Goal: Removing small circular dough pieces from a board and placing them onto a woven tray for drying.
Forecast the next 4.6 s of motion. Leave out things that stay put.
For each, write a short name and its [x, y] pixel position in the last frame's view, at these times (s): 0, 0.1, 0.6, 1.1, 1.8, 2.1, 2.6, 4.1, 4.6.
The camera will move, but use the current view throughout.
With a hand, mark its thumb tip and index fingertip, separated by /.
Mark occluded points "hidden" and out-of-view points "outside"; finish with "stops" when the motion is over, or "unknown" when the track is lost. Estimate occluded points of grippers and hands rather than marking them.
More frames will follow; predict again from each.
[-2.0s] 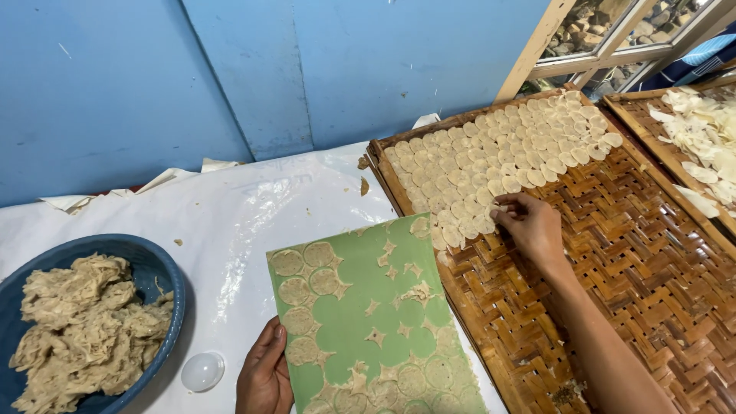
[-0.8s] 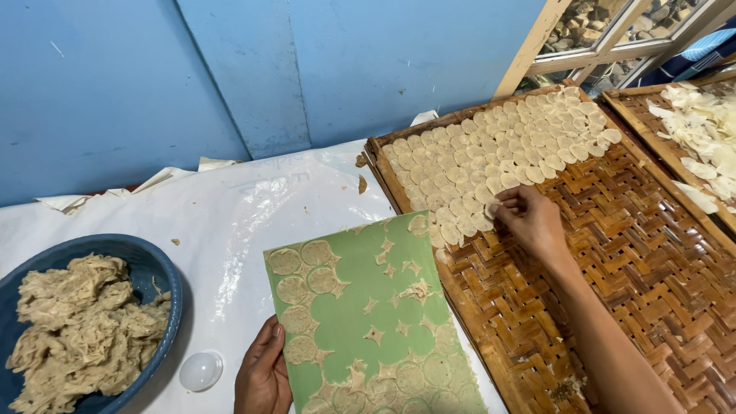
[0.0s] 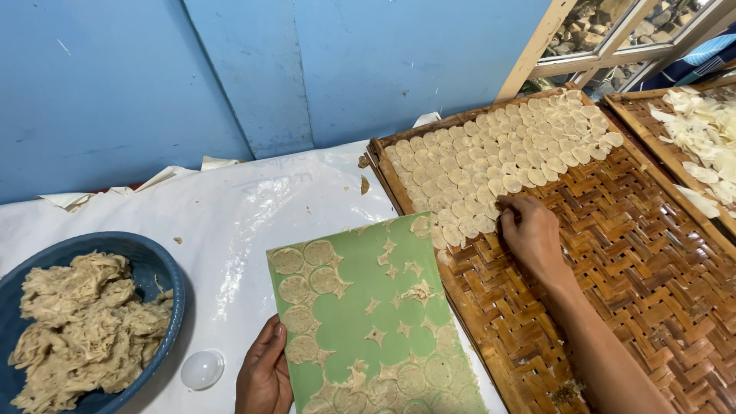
round dough piece: [493, 210] [492, 210] [479, 216] [479, 216] [479, 216] [479, 216] [479, 216] hidden hidden
round dough piece: [319, 253] [319, 252] [316, 251] [318, 254] [310, 260] [312, 261] [312, 264] [511, 204] [489, 214]
right hand: [510, 215]/[503, 203] [506, 213]/[505, 201] [501, 216]/[500, 195] [350, 270]/[338, 245] [316, 272]/[317, 264] [322, 270]/[322, 245] [319, 271]/[322, 266] [512, 206]/[517, 198] [415, 250]/[413, 233]

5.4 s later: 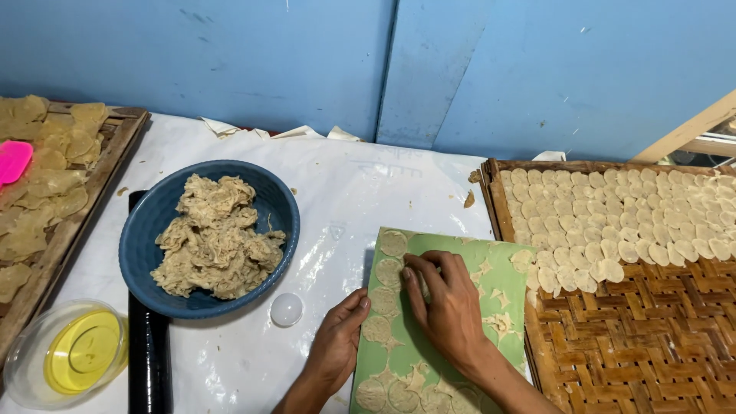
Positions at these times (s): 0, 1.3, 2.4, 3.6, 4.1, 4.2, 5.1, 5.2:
right hand: [404, 272]/[408, 256] [461, 276]/[460, 269] [431, 252]/[432, 232] [374, 234]/[380, 226] [475, 276]/[471, 268] [493, 295]/[485, 278] [493, 306]/[485, 288] [457, 291]/[455, 273]

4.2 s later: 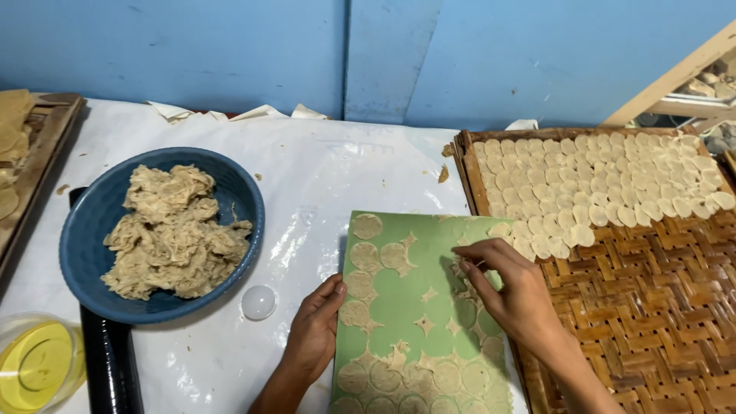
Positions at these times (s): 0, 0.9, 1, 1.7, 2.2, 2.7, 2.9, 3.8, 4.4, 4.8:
green board: [424, 321] [425, 318] [425, 320] [421, 321] [420, 321] [424, 323] [423, 319] [434, 286] [498, 269] [496, 275]
round dough piece: [367, 227] [366, 224] [366, 226] [361, 229] [359, 229] [366, 256] [442, 252] [637, 226] [632, 231] [627, 235]
round dough piece: [365, 255] [365, 254] [365, 255] [357, 260] [356, 258] [361, 258] [363, 258] [382, 221] [456, 183] [450, 192]
round dough piece: [393, 255] [394, 253] [393, 255] hidden hidden hidden [392, 257] [400, 224] [472, 188] [474, 192]
round dough piece: [359, 284] [359, 282] [360, 284] [356, 286] [355, 285] [360, 286] [358, 286] [368, 249] [437, 209] [436, 217]
round dough piece: [354, 313] [355, 311] [355, 313] [353, 314] [352, 314] [356, 314] [356, 314] [365, 280] [429, 234] [429, 245]
left hand: [344, 290]/[361, 276] [344, 289]/[362, 274] [344, 290]/[361, 273] [344, 292]/[362, 275] [343, 291]/[361, 273] [346, 291]/[364, 274] [340, 293]/[354, 278] [353, 256]/[366, 242] [423, 216]/[438, 201] [421, 219]/[435, 205]
right hand: [465, 269]/[457, 253] [466, 280]/[457, 263] [430, 269]/[426, 251] [367, 241]/[373, 237] [366, 241]/[369, 232] [378, 265]/[377, 250] [451, 264]/[452, 255] [634, 230]/[638, 226] [637, 226]/[651, 212] [468, 203]/[466, 181]

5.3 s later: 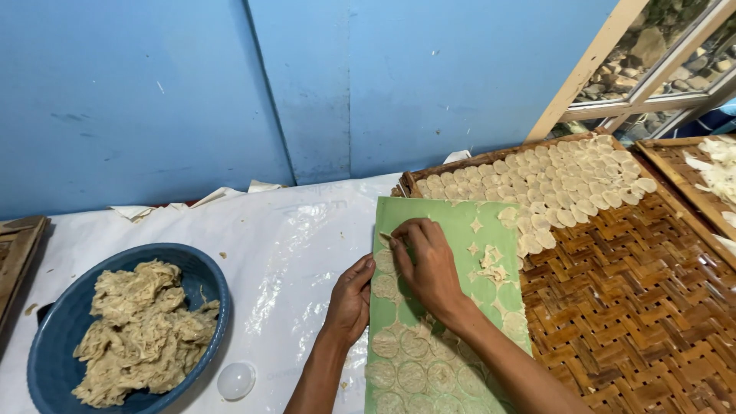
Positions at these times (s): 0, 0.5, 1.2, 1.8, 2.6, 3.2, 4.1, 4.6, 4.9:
green board: [447, 304] [452, 309] [453, 313] [454, 308] [454, 310] [455, 310] [454, 315] stops
round dough piece: [386, 238] [448, 248] [476, 282] [544, 265] [577, 227] [565, 234] stops
round dough piece: [420, 232] [421, 237] [424, 239] [428, 236] [428, 236] [427, 239] [428, 245] stops
right hand: [393, 242]/[394, 236] [458, 253]/[457, 245] [484, 286]/[482, 280] [551, 270]/[550, 263] [574, 230]/[585, 219] [451, 264]/[449, 245] [442, 248]/[445, 242] [495, 273]/[483, 258] [490, 270]/[483, 262]

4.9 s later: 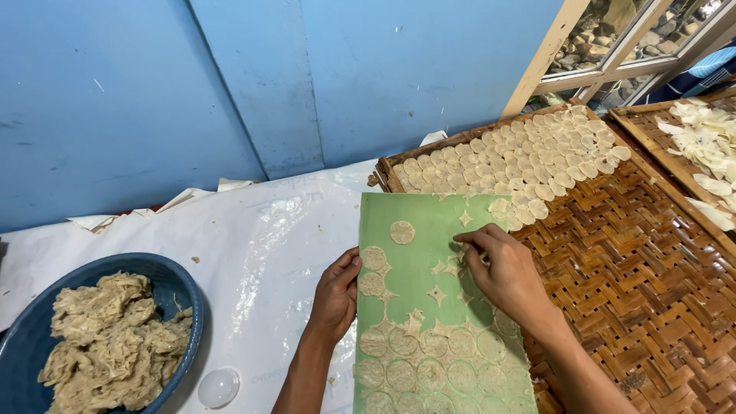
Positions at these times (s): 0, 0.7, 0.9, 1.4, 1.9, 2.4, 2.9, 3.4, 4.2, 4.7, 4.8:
round dough piece: [401, 232] [399, 234] [407, 249] [542, 242] [564, 199] [561, 201] [558, 203] [558, 203] [558, 203] hidden hidden
round dough piece: [373, 258] [375, 258] [374, 258] [379, 256] [375, 254] [371, 255] [371, 254] [371, 258] [548, 228] [581, 196] [581, 195]
right hand: [466, 252]/[459, 244] [407, 245]/[408, 237] [417, 255]/[417, 244] [550, 240]/[554, 236] [567, 199]/[578, 193] [564, 197]/[576, 188] [382, 265]/[373, 248] [378, 261]/[379, 258] [557, 233]/[559, 227] [581, 194]/[583, 192] [580, 194]/[583, 191]

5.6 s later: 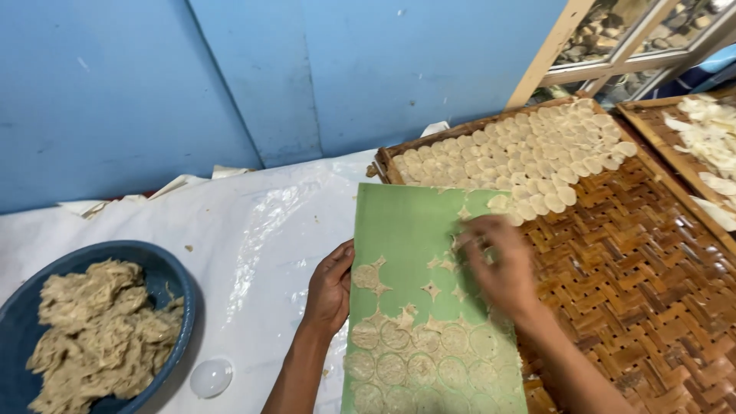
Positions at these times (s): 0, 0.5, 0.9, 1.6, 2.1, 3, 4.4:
round dough piece: [367, 276] [353, 280] [352, 292] [418, 253] [517, 227] [595, 182] [576, 186]
left hand: [352, 252]/[364, 237] [348, 251]/[363, 237] [348, 251]/[364, 238] [356, 254]/[362, 232] [356, 256]/[365, 236] [356, 254]/[369, 239] [367, 277]/[374, 284]
right hand: [459, 236]/[461, 229] [368, 278]/[369, 275] [365, 294]/[366, 288] [431, 254]/[429, 247] [524, 231]/[525, 225] [589, 183]/[596, 175] [427, 287]/[419, 284]

